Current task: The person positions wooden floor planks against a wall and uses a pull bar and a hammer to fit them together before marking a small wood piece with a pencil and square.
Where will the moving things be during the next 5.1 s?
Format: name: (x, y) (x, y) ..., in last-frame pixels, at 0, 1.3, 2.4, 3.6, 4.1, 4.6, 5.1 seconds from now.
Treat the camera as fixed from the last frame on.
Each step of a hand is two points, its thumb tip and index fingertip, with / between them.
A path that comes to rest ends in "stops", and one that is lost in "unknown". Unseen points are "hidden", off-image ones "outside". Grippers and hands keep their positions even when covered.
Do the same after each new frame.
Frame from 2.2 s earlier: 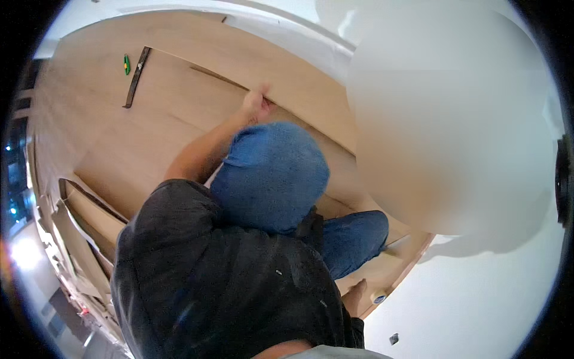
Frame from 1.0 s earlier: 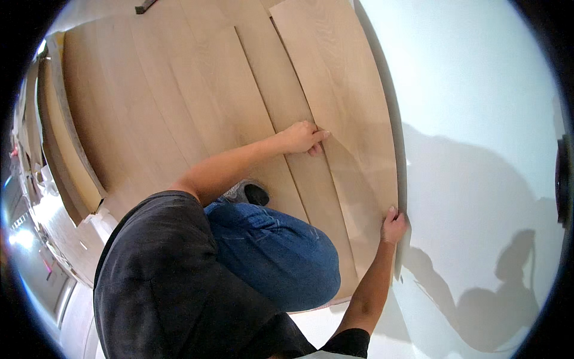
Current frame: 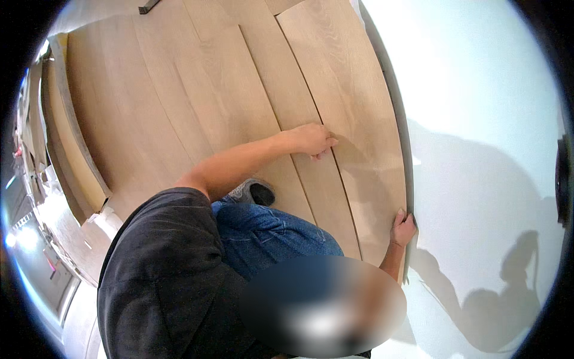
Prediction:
long wooden floor plank: (361, 130) (366, 144) (364, 166) (358, 159) (358, 160) (364, 181) (363, 165)
left hand: (336, 142)/(325, 151) (396, 126)/(391, 117) (369, 85)/(381, 70) (364, 107)/(398, 101) (361, 104)/(388, 95) (365, 138)/(385, 118) (363, 111)/(378, 89)
right hand: (399, 210)/(405, 217) (399, 210)/(401, 216) (390, 224)/(399, 226) (387, 225)/(400, 225) (387, 217)/(394, 218) (389, 227)/(396, 226) (386, 232)/(395, 231)

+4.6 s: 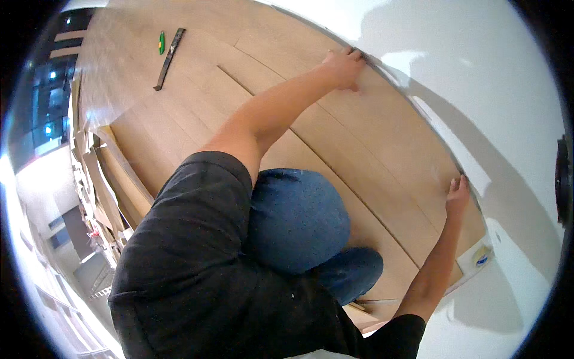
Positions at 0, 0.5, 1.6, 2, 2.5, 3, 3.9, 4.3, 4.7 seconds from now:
long wooden floor plank: (395, 136) (380, 119) (341, 112) stops
black metal pull bar: (169, 58) (169, 58) (169, 58) (169, 58) (169, 58) (169, 58) (202, 59) (258, 89) (261, 91)
claw hammer: hidden hidden (327, 304) (336, 299) (339, 306) (343, 316) (325, 263) stops
left hand: (357, 89)/(362, 61) (334, 66)/(332, 41) (279, 148)/(301, 136) (257, 153)/(268, 145) (203, 171)/(200, 160) (171, 109)/(168, 102) (196, 78)/(189, 60) (258, 91)/(254, 64) (263, 77)/(265, 56)
right hand: (454, 180)/(462, 176) (453, 187)/(463, 182) (348, 298)/(358, 297) (331, 296)/(339, 297) (327, 291)/(329, 292) (344, 312)/(342, 312) (323, 263)/(326, 269) (327, 265)/(329, 272) (324, 262)/(330, 265)

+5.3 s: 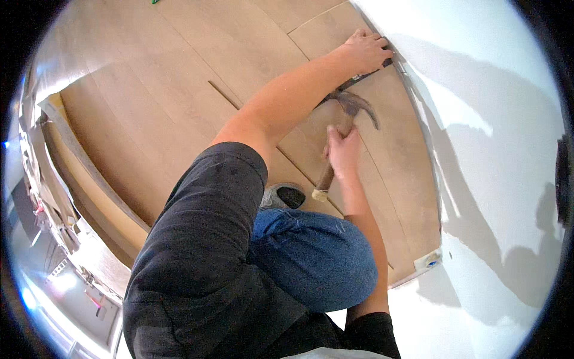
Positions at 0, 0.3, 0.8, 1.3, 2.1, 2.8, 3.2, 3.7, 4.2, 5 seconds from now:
black metal pull bar: (353, 81) (352, 82) (349, 86) (344, 89) (341, 90) (324, 74) (408, 180) (409, 223) (410, 220) (416, 230)
claw hammer: (341, 133) (349, 132) (347, 130) (324, 141) (324, 142) (362, 289) (359, 284) (359, 286) (361, 287) (423, 258)
left hand: (381, 66)/(389, 54) (381, 68)/(390, 56) (382, 70)/(392, 57) (382, 72)/(392, 60) (381, 70)/(390, 60) (357, 60)/(353, 33) (418, 179)/(427, 162) (429, 213)/(428, 203) (430, 210)/(426, 197) (432, 217)/(443, 204)
right hand: (330, 126)/(338, 128) (334, 126)/(341, 128) (331, 125)/(341, 125) (311, 147)/(324, 139) (309, 147)/(321, 142) (349, 281)/(354, 279) (343, 279)/(345, 279) (342, 279)/(343, 278) (344, 280)/(345, 278) (407, 252)/(412, 249)

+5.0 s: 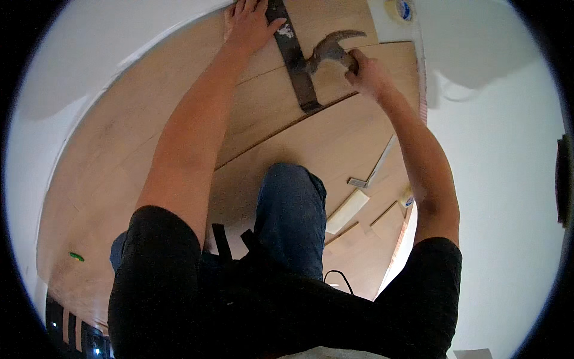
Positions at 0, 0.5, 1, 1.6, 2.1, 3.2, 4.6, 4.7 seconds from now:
long wooden floor plank: (179, 76) (179, 76) (179, 76) (179, 76) (179, 76) (168, 83) (167, 83) (160, 83)
claw hammer: (345, 59) (336, 71) (347, 88) stops
left hand: (281, 18)/outside (281, 24)/outside (263, 57)/(259, 34) (256, 59)/(258, 33) (256, 59)/(258, 34) (247, 29)/(239, 7) (241, 46)/(242, 21) (239, 56)/(243, 30)
right hand: (345, 73)/(349, 59) (346, 89)/(341, 74) (357, 23)/(358, 28) outside outside outside outside outside

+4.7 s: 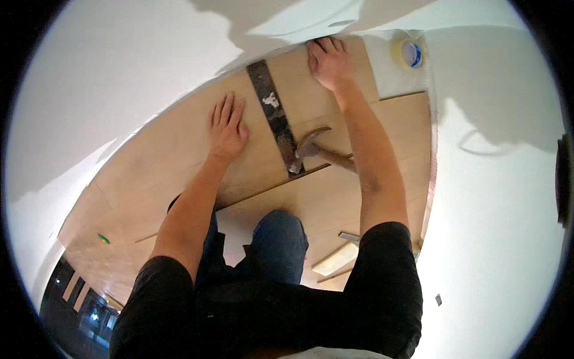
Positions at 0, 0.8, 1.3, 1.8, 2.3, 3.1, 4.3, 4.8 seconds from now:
white tapping block: (335, 259) (335, 259) hidden hidden hidden (349, 241) (406, 126) (394, 74)
left hand: (239, 120)/(241, 97) (254, 118)/(251, 101) (137, 163)/(125, 156) (143, 158)/(132, 151) (143, 149)/(131, 140) (144, 232)/(139, 221) (96, 224)/(93, 209) (169, 217)/(162, 187)
right hand: (314, 54)/(313, 42) (307, 63)/(305, 45) (337, 56)/(333, 39) (385, 242)/(383, 231) (326, 319)/(330, 313) (334, 247)/(359, 246) (396, 133)/(415, 103) (376, 73)/(395, 54)

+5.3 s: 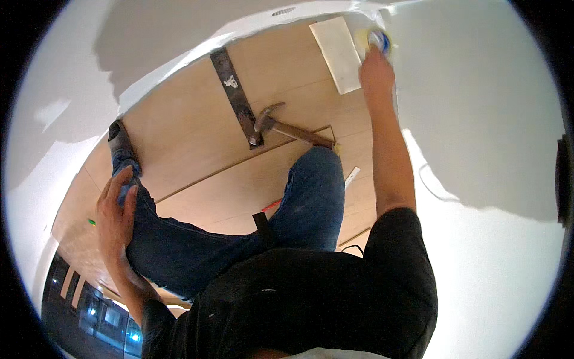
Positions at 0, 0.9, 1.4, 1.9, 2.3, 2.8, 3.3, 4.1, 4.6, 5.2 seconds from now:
black metal pull bar: (237, 97) (237, 97) (237, 97) (237, 97) (237, 97) (237, 95) (264, 90) (310, 48) (299, 58) (299, 58)
claw hammer: (289, 130) (289, 130) (289, 130) (289, 130) (289, 130) (289, 130) (289, 130) (289, 130) (303, 109) (303, 122)
white tapping block: (337, 55) (344, 47) (346, 46) (345, 48) (345, 46) (347, 55) stops
clear tape roll with blue core: (375, 42) hidden hidden (365, 130) stops
left hand: (131, 188)/(127, 170) (127, 197)/(123, 181) (124, 201)/(122, 184) (120, 204)/(117, 184) (121, 207)/(118, 189) (125, 204)/(124, 186) (120, 203)/(119, 184) (120, 197)/(120, 179) (132, 194)/(128, 179) (167, 148)/(169, 141)
right hand: (367, 61)/(371, 52) (331, 67)/(353, 49) (334, 67)/(352, 50) (333, 69)/(349, 51) (334, 68)/(349, 49) (230, 88)/(249, 64) (254, 69)/(289, 48) (316, 43)/(334, 41) (308, 115)/(314, 102) (305, 94)/(303, 97)

